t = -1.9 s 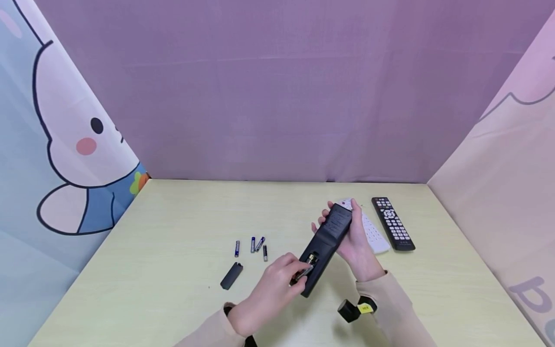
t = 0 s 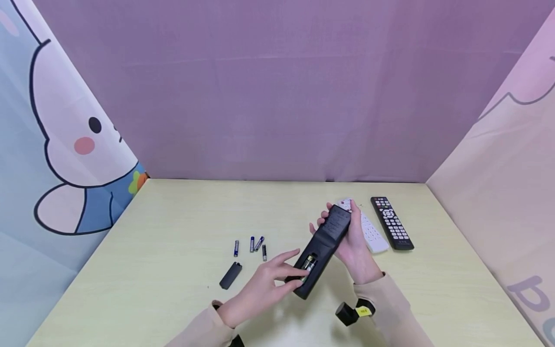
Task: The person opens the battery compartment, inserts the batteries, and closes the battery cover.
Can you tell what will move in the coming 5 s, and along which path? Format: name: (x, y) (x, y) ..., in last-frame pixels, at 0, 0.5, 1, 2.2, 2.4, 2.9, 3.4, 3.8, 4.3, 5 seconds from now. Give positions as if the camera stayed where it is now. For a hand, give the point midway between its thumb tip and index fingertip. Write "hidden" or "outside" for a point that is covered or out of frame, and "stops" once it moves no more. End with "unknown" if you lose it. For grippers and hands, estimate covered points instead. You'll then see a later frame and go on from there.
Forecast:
left hand: (303, 279) (305, 281) (303, 276) (305, 280) (304, 280) (287, 278) (258, 271) (245, 269) (239, 268) (237, 271)

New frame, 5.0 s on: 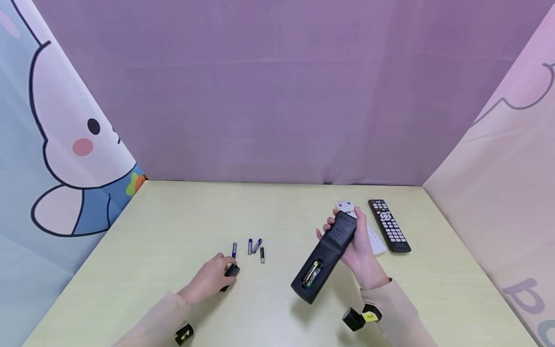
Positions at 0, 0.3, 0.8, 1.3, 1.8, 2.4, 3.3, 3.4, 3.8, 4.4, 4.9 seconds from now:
black battery cover: (231, 275) (231, 274) (232, 270) (237, 268) (249, 263) (264, 260) (286, 261) (287, 261) (290, 262) (291, 265) (293, 267)
black and yellow battery: (313, 275) (313, 275) (313, 274) (312, 274) (311, 273) (308, 271) (303, 270) stops
left hand: (234, 273) (233, 273) (236, 268) (241, 262) (253, 256) (265, 253) (287, 259) (289, 261) (293, 263) (296, 265) (298, 267)

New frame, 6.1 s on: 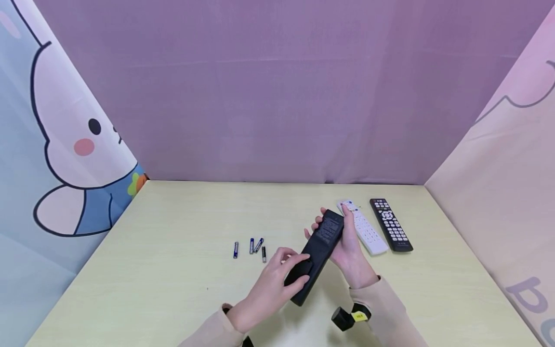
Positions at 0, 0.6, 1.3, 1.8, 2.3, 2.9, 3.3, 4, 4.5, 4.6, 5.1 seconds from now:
black remote control: (315, 256) (315, 257) (315, 257) (316, 256) (316, 256) (312, 252) (311, 249) (310, 248) (310, 252) (310, 250) (307, 229)
left hand: (307, 268) (308, 266) (309, 268) (309, 277) (305, 279) (303, 277) (302, 274) (300, 274) (301, 280) (299, 281) (281, 290)
right hand: (330, 206) (331, 205) (332, 206) (333, 207) (332, 207) (325, 208) (317, 215) (310, 239) (308, 241) (308, 239) (303, 221)

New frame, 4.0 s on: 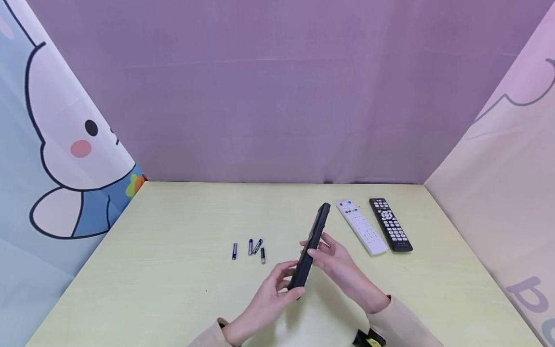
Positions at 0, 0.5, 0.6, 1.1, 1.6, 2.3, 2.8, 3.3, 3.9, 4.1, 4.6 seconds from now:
black remote control: (310, 249) (309, 253) (309, 251) (306, 230) (296, 222) (295, 223) (293, 226) stops
left hand: (299, 275) (300, 281) (298, 283) (280, 292) (270, 292) (265, 292) (262, 289) unknown
right hand: (309, 240) (307, 242) (307, 240) (302, 222) (290, 220) (288, 221) (286, 226) (285, 229) (296, 226) (305, 223) (332, 211)

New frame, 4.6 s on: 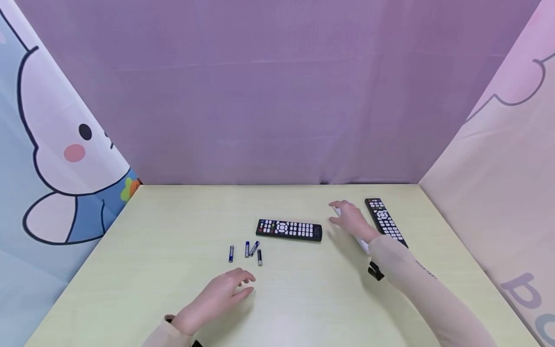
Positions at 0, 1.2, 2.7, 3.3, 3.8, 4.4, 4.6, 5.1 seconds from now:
white remote control: (361, 241) (355, 226) (350, 218) (346, 220) (340, 221) (336, 224) (335, 224) (338, 229)
white battery cover: hidden hidden hidden hidden (320, 245) (310, 248) (309, 249) (312, 258)
left hand: (252, 285) (251, 288) (278, 262) (297, 254) (302, 249) (308, 253) (307, 256) (308, 265)
right hand: (329, 212) (349, 222) (349, 214) (342, 216) (338, 219) (331, 224) (330, 225) (334, 210)

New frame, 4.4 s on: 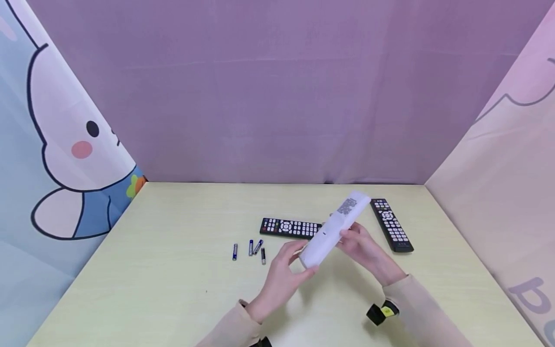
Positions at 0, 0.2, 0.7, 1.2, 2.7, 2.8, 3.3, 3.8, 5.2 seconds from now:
white remote control: (335, 230) (334, 231) (336, 240) (333, 242) (326, 253) stops
white battery cover: (313, 249) (312, 250) (315, 260) (315, 263) (308, 273) stops
left hand: (311, 255) (310, 257) (311, 267) (312, 273) (315, 269) (316, 269) (318, 269) stops
right hand: (335, 225) (334, 226) (338, 210) (351, 197) (337, 206) stops

